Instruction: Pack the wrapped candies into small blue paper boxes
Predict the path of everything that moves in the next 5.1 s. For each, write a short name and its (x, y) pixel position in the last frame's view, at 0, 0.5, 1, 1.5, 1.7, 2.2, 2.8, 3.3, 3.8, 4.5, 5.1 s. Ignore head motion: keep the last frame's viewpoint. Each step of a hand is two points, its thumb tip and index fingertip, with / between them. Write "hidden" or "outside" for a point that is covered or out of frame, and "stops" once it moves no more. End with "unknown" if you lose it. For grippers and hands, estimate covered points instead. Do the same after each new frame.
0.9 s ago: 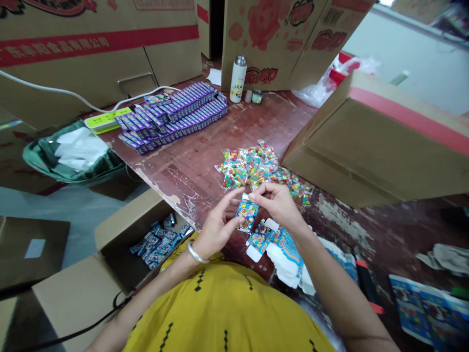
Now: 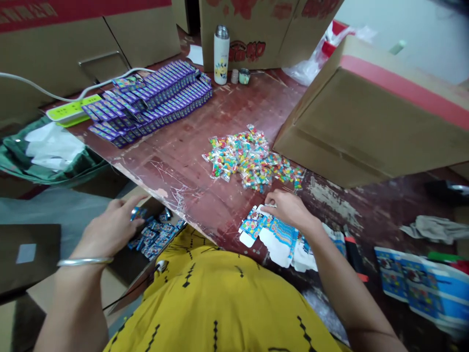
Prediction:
small blue paper box: (253, 224) (249, 219) (245, 219) (242, 205) (241, 200) (243, 206) (239, 209) (235, 202) (232, 191) (240, 194) (239, 205)
left hand: (149, 210)/(150, 195) (250, 220)/(247, 220) (247, 224)/(256, 211) (246, 205)/(244, 202) (242, 204)/(231, 186) (241, 206)/(239, 192) (237, 208)/(234, 188) (232, 199)/(225, 192) (233, 200)/(233, 189) (239, 202)/(232, 177) (239, 205)/(228, 186)
right hand: (262, 207)/(268, 203) (263, 206)/(266, 208) (252, 221)/(251, 208) (250, 205)/(250, 203) (250, 201)/(251, 193) (251, 196)/(254, 195) (242, 190)/(248, 195) (279, 181)/(279, 176) (293, 174)/(295, 172) (245, 189)/(243, 178) (241, 189)/(246, 187)

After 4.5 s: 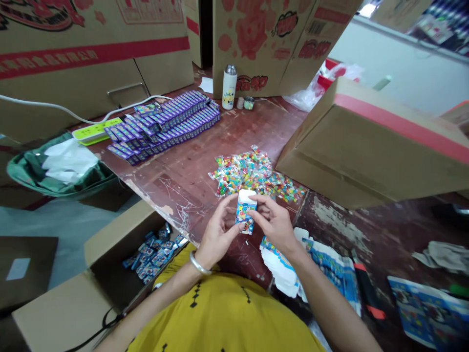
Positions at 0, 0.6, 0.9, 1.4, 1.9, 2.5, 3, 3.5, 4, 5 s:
small blue paper box: (245, 215) (245, 226) (245, 225) (237, 231) hidden hidden hidden hidden hidden hidden
small blue paper box: (273, 237) (273, 237) (273, 237) (273, 237) (273, 237) (272, 243) (256, 238) (256, 240) (259, 236) (259, 242)
stack of flat blue box blanks: (283, 261) (283, 261) (283, 261) (283, 261) (283, 261) (290, 253) (279, 256) (278, 257) (284, 251) (284, 251)
left hand: (246, 224)/(238, 199) (246, 227)/(235, 207) (244, 229)/(238, 206) (238, 230)/(236, 214) unknown
right hand: (251, 211)/(249, 200) (247, 211)/(252, 209) (246, 208)/(250, 209) (239, 221)/(240, 218) (280, 223)/(285, 223) (272, 256)/(283, 231) (261, 229)/(263, 217) (258, 225)/(258, 217) (267, 216)/(268, 218) (263, 245)/(260, 230)

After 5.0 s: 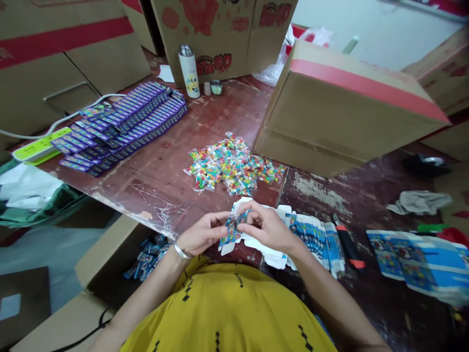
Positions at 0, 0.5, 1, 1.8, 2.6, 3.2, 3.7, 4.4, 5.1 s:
small blue paper box: (233, 229) (222, 217) (220, 209) (210, 223) (204, 229) (198, 209) (210, 213) (211, 217) (207, 218)
clear packet of colorful candies: hidden hidden hidden hidden hidden (230, 183) (209, 201) hidden hidden
left hand: (232, 232)/(242, 218) (225, 216)/(224, 211) (220, 214)/(210, 193) (209, 220)/(198, 204) (199, 218)/(194, 212) (193, 220)/(193, 215) (211, 221)/(210, 212) (212, 220)/(199, 205) (207, 221)/(202, 201)
right hand: (241, 230)/(237, 216) (230, 218)/(232, 209) (222, 204)/(223, 190) (207, 209)/(211, 207) (207, 244)/(195, 206) (236, 179)/(235, 180) (213, 194)/(213, 199) (211, 203)/(215, 199) (201, 204)/(206, 208)

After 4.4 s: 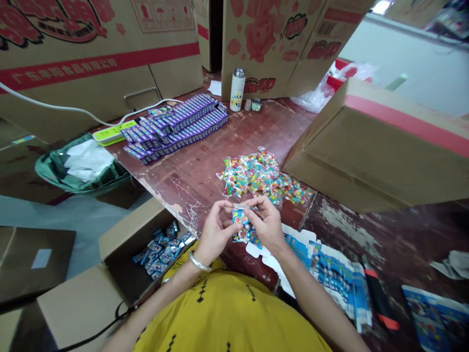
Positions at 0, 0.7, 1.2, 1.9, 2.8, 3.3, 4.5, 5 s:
small blue paper box: (256, 241) (256, 241) (256, 241) (265, 232) (247, 226) (242, 219) (234, 227) (226, 225)
right hand: (246, 210)/(250, 207) (237, 209)/(240, 214) (267, 209)/(269, 212) (271, 216)/(272, 221) (260, 224)/(261, 215) (250, 216)/(252, 206) (241, 209)/(246, 216) (246, 194)/(241, 187)

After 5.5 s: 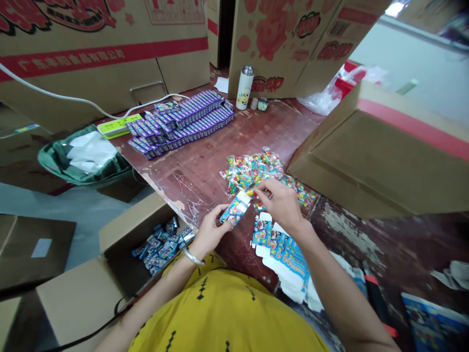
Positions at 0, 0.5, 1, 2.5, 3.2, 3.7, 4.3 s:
small blue paper box: (234, 210) (240, 213) (248, 220) hidden hidden hidden hidden
small blue paper box: (262, 232) (262, 232) (262, 232) (262, 232) (266, 235) (259, 234) (254, 224)
left hand: (236, 221)/(234, 208) (241, 220)/(235, 197) (250, 227)/(242, 208) (245, 240)/(241, 223) (256, 245)/(253, 227) (253, 231)/(262, 225) (253, 223)/(254, 219)
right hand: (258, 192)/(258, 194) (254, 199)/(247, 195) (253, 210)/(254, 208) (261, 225)/(271, 215) (267, 216)/(273, 215) (270, 220)/(268, 207) (260, 226)/(263, 217)

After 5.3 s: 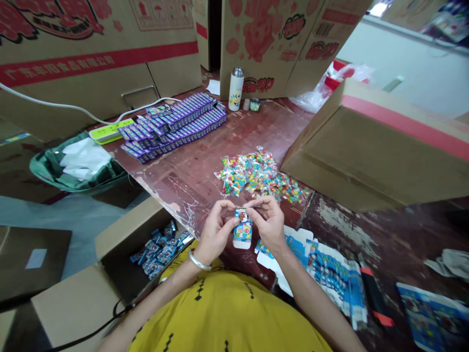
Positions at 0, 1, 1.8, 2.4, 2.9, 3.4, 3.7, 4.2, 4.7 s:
small blue paper box: (243, 228) (234, 227) (236, 214) (245, 216) (242, 220) (250, 229) (253, 241) (258, 269) (244, 270)
clear packet of colorful candies: hidden hidden (256, 197) (245, 201) hidden hidden hidden hidden hidden
left hand: (240, 219)/(236, 210) (233, 217)/(230, 210) (233, 223)/(233, 212) (246, 227)/(242, 220) (243, 228)/(239, 216) (252, 232)/(248, 216) (254, 241)/(243, 219) (260, 277)/(260, 238) (246, 278)/(241, 246)
right hand: (249, 210)/(253, 209) (235, 244)/(234, 208) (263, 196)/(263, 192) (253, 197)/(251, 201) (251, 207)/(244, 211) (255, 218)/(253, 219) (258, 225)/(260, 222) (265, 245)/(268, 251) (231, 301)/(246, 252)

